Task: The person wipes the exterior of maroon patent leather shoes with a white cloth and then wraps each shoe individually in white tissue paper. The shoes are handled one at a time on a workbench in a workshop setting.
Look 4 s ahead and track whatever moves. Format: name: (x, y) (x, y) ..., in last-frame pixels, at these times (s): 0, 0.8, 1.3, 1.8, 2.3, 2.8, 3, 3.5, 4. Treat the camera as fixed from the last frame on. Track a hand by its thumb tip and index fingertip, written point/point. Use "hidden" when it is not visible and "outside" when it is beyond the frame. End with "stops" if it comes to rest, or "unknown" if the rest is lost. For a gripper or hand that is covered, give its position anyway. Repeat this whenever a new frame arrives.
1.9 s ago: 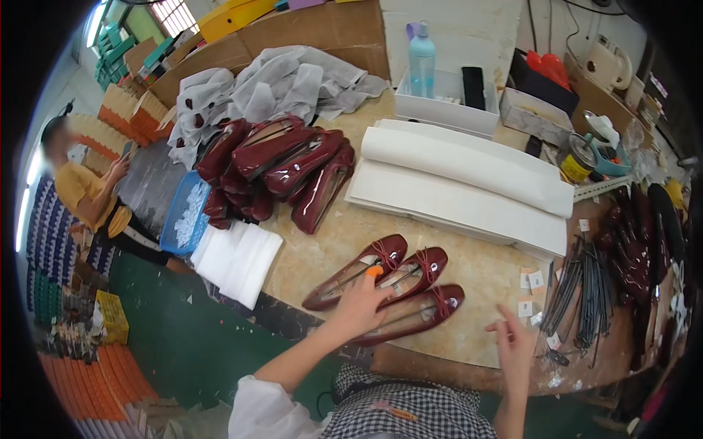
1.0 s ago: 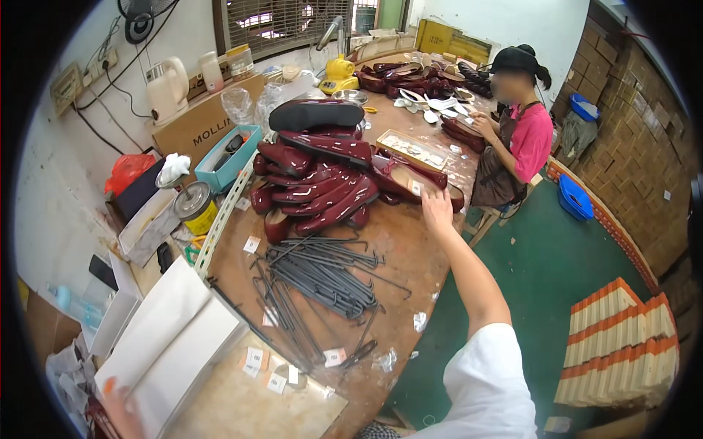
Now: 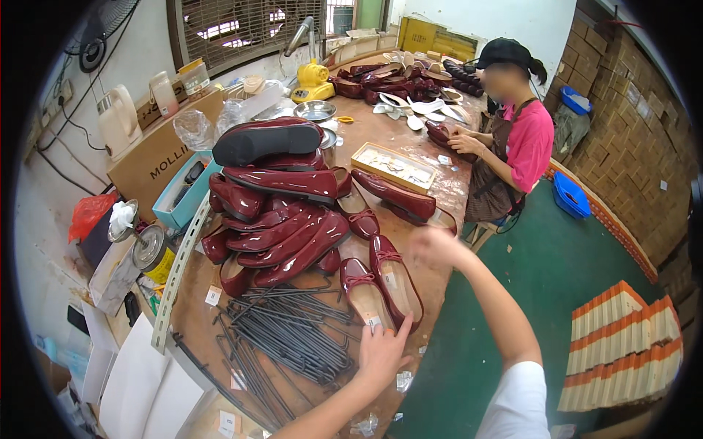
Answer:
maroon patent ballet flat: (365, 294) outside hidden hidden hidden hidden hidden hidden hidden
maroon patent ballet flat: (395, 280) outside hidden hidden hidden hidden hidden hidden hidden
maroon patent ballet flat: hidden (251, 407) outside outside outside outside outside outside outside
white tissue paper sheet: (143, 384) (143, 384) (145, 399) outside outside outside outside outside outside
left hand: (407, 357)/(406, 316) outside (134, 430)/(114, 414) outside outside outside outside outside (156, 436)/(147, 429)
right hand: (413, 253)/(409, 249) outside outside outside outside outside outside/(211, 425) outside outside

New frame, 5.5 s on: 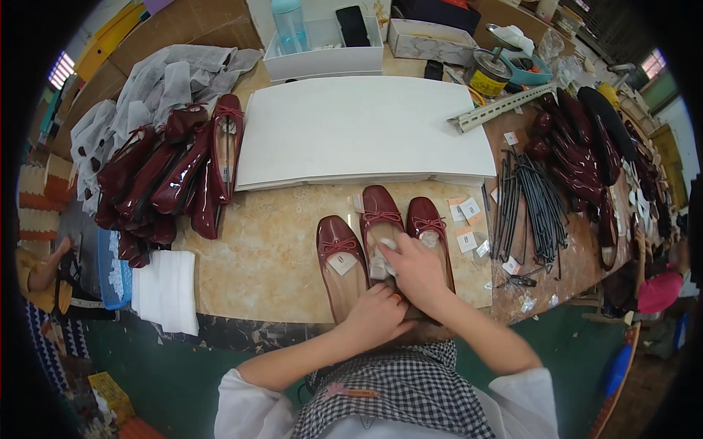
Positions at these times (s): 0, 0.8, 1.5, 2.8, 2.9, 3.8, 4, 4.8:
maroon patent ballet flat: (343, 267) (343, 267) (343, 267) (341, 268) (341, 268) (417, 253) (396, 237) (343, 231)
maroon patent ballet flat: (431, 241) (428, 261) (445, 254) stops
white tissue paper sheet: (383, 257) (376, 220) stops
white tissue paper sheet: (362, 128) (364, 127) (412, 310) (343, 263) (343, 263) (421, 226) (400, 202) (345, 196)
left hand: (409, 324)/(398, 310) (363, 131)/(358, 97) (405, 300)/(405, 288) (395, 338)/(371, 303) (394, 338)/(370, 303) (380, 264)/(420, 269) (347, 246)/(409, 253) (313, 258)/(337, 226)
right hand: (396, 262)/(386, 246) (419, 245)/(417, 223) (405, 281)/(391, 265) (348, 264)/(351, 223) (347, 261)/(351, 224) (482, 229)/(490, 200) (523, 229)/(531, 231) (384, 245)/(378, 223)

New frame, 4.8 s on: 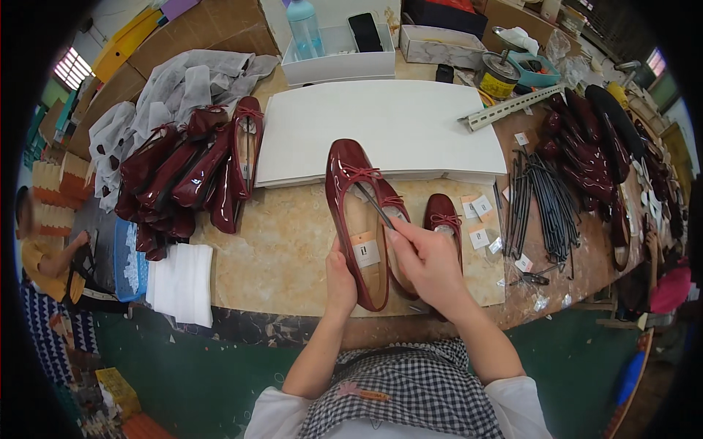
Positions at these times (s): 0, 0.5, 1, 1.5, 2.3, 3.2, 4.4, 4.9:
maroon patent ballet flat: (357, 225) (318, 253) (280, 247) (280, 247) (280, 247) (280, 247) (272, 254) hidden
maroon patent ballet flat: (395, 225) (395, 225) (386, 246) (365, 222) (323, 247) (323, 247) (333, 234) hidden
maroon patent ballet flat: (444, 230) (444, 230) (444, 230) (444, 230) (452, 252) (371, 219) (330, 282) hidden
white tissue paper sheet: (444, 230) (444, 230) (444, 230) (444, 230) (443, 236) (363, 195) hidden hidden
white tissue paper sheet: (389, 215) (389, 215) (387, 222) (367, 195) hidden hidden hidden hidden
white tissue paper sheet: (359, 192) (324, 223) hidden hidden hidden hidden hidden hidden
black plastic shoe stick: (373, 205) (320, 262) (274, 250) (274, 250) (274, 250) (274, 250) (264, 264) hidden
black plastic shoe stick: hidden hidden (523, 217) (383, 219) (318, 251) (318, 251) (322, 240) hidden
black plastic shoe stick: hidden hidden hidden hidden (523, 202) (497, 198) (340, 283) hidden
left hand: (327, 249)/(352, 221) (303, 261)/(301, 249) (355, 257)/(378, 249) (342, 243)/(357, 223) (419, 271)/(411, 240) (336, 237)/(382, 239) (323, 278)/(318, 258) (159, 118)/(152, 114)
right hand: (395, 234)/(389, 215) (483, 229)/(483, 219) (519, 234)/(524, 225) (407, 256)/(399, 239) (524, 223)/(529, 223) (476, 231)/(475, 213) (437, 269)/(431, 251) (499, 287)/(499, 273)

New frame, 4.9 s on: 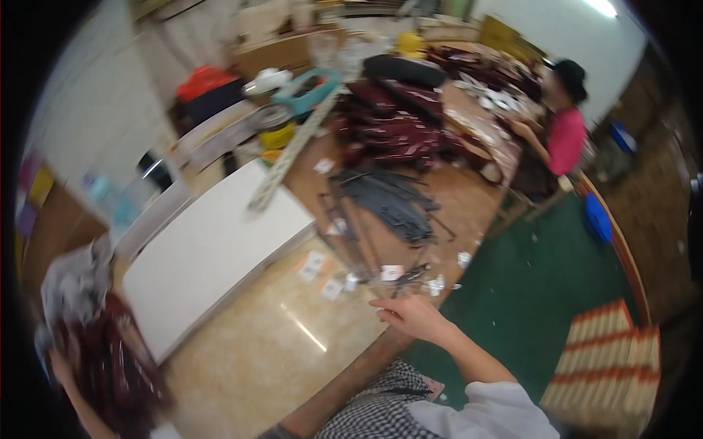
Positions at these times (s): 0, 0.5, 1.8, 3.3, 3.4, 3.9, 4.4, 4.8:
maroon patent ballet flat: hidden (473, 153) (462, 197) (241, 391) stops
maroon patent ballet flat: hidden hidden (492, 185) (230, 367) stops
maroon patent ballet flat: hidden hidden (463, 170) (316, 337) (314, 338) (280, 315) (280, 315) (303, 337)
white tissue paper sheet: (214, 255) (214, 255) (214, 255) (214, 255) (213, 252) (345, 346) (335, 303) (307, 330)
left hand: (67, 336)/(62, 334) (153, 260)/(151, 245) (484, 252)/(481, 213) (216, 274)/(196, 249) (210, 255)/(189, 234) (321, 363)/(314, 356) (341, 352)/(327, 337) (375, 369)/(353, 359)
right hand: (387, 315)/(379, 304) (479, 176)/(482, 158) (481, 226)/(480, 230) (315, 336)/(312, 328) (327, 344)/(319, 335) (334, 331)/(318, 326) (334, 330)/(322, 310) (309, 332)/(296, 311)

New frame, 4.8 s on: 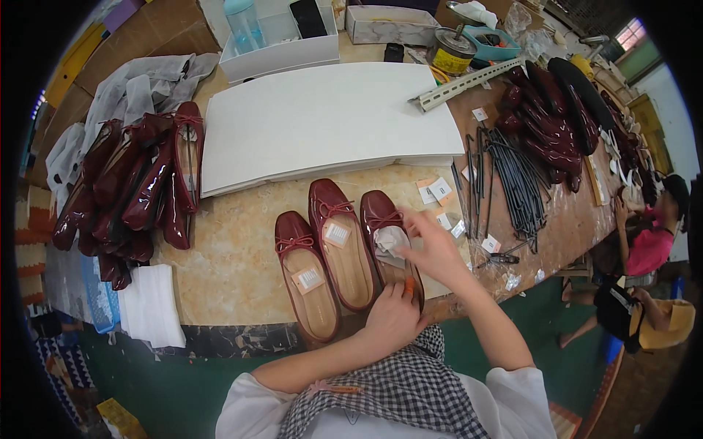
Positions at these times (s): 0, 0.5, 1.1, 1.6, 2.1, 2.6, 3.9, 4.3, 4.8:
maroon patent ballet flat: (306, 275) (306, 275) (306, 275) (306, 275) (306, 275) (306, 275) (300, 264) (305, 259) (282, 273)
maroon patent ballet flat: (343, 244) (343, 244) (343, 244) (337, 232) (335, 236) (358, 230) stops
maroon patent ballet flat: (389, 247) (382, 222) (382, 222) (382, 222) (382, 222) (394, 245) (402, 239) stops
white tissue paper sheet: (390, 241) (385, 232) hidden hidden hidden (398, 225) stops
white tissue paper sheet: (330, 121) (321, 114) (376, 291) (346, 250) (352, 231) (358, 213) stops
white tissue paper sheet: hidden hidden (326, 118) (326, 118) (326, 118) (315, 119) (303, 265) (289, 257) (274, 250)
left hand: (426, 316)/(412, 295) (317, 122)/(305, 95) (369, 267)/(362, 247) (391, 295)/(364, 267) (394, 296)/(369, 266) (316, 126)/(306, 103) (370, 322)/(345, 297) (353, 320)/(337, 293) (259, 290)/(261, 272)
right hand: (392, 245)/(392, 218) (432, 247)/(431, 225) (391, 274)/(387, 235) (360, 248)/(348, 227) (342, 214)/(338, 179) (403, 225)/(403, 192) (310, 270)/(301, 244) (316, 244)/(305, 212) (491, 211)/(492, 195)

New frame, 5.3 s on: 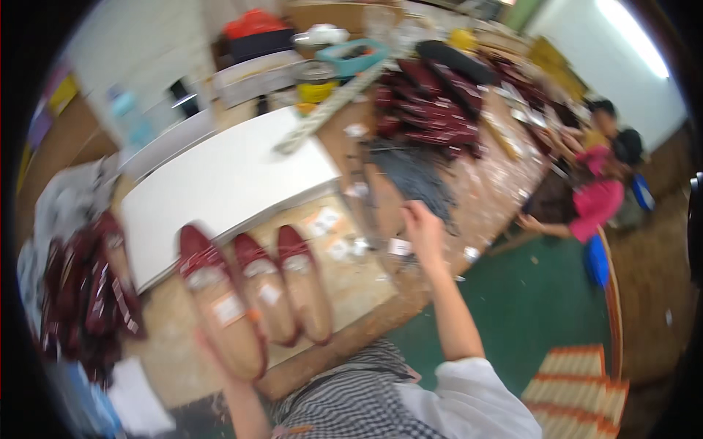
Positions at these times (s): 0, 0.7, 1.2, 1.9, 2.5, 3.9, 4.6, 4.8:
maroon patent ballet flat: (222, 302) (218, 290) (200, 328) (177, 343) stops
maroon patent ballet flat: (265, 289) (265, 289) (265, 289) (265, 289) (266, 289) (228, 301) (215, 322) (215, 322)
maroon patent ballet flat: (304, 284) (304, 284) (304, 284) (304, 284) (304, 284) (304, 284) (277, 298) (249, 296)
white tissue paper sheet: (297, 263) (297, 263) (297, 263) (297, 263) (297, 263) (297, 263) (270, 278) (238, 274)
white tissue paper sheet: (259, 269) (259, 269) (259, 269) (259, 269) (260, 269) (209, 278) hidden hidden
white tissue paper sheet: (205, 279) (206, 263) (191, 306) hidden hidden hidden hidden hidden
black plastic shoe stick: (402, 225) (224, 289) (203, 333) hidden hidden (175, 347) stops
black plastic shoe stick: hidden hidden hidden hidden (390, 212) (237, 289) (212, 326) (212, 326)
black plastic shoe stick: hidden hidden hidden hidden hidden hidden (387, 197) (369, 196)
left hand: (190, 331)/(230, 302) (205, 321)/(218, 294) (193, 342)/(199, 332) (219, 346)/(207, 328) (255, 305)/(243, 285) (227, 337)/(235, 303) (272, 310)/(293, 301) (242, 313)/(273, 300)
right hand: (402, 210)/(405, 204) (248, 318)/(235, 292) (337, 228)/(340, 216) (387, 178)/(391, 181) (396, 199)/(383, 194) (248, 321)/(241, 301) (406, 215)/(412, 214) (372, 225)/(375, 214)

